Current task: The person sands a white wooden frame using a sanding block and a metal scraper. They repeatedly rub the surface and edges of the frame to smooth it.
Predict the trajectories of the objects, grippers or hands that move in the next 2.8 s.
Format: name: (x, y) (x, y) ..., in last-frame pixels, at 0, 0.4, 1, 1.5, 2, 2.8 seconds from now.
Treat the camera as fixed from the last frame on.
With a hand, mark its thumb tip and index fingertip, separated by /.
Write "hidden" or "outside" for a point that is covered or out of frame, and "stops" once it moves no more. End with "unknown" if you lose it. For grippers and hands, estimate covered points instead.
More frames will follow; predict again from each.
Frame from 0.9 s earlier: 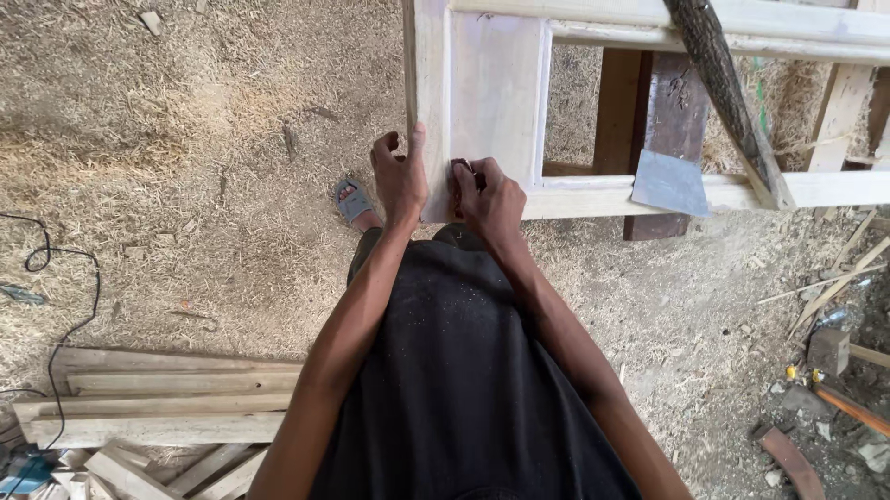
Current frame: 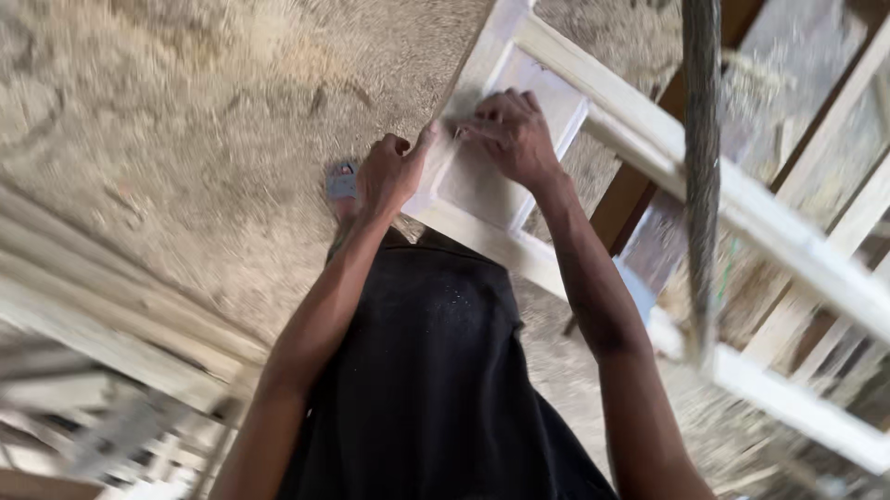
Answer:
small dark reddish sanding block: (466, 131) (464, 130) (436, 162) (466, 108) (437, 149) (457, 172)
left hand: (427, 132)/(405, 151) (406, 154)/(414, 175) (405, 149)/(411, 159) (398, 136)/(409, 155) (401, 135)/(413, 150) (425, 159)/(435, 175)
right hand: (468, 134)/(462, 124) (470, 154)/(464, 143) (461, 172)/(449, 176) (469, 108)/(468, 115) (465, 156)/(451, 160) (481, 178)/(463, 184)

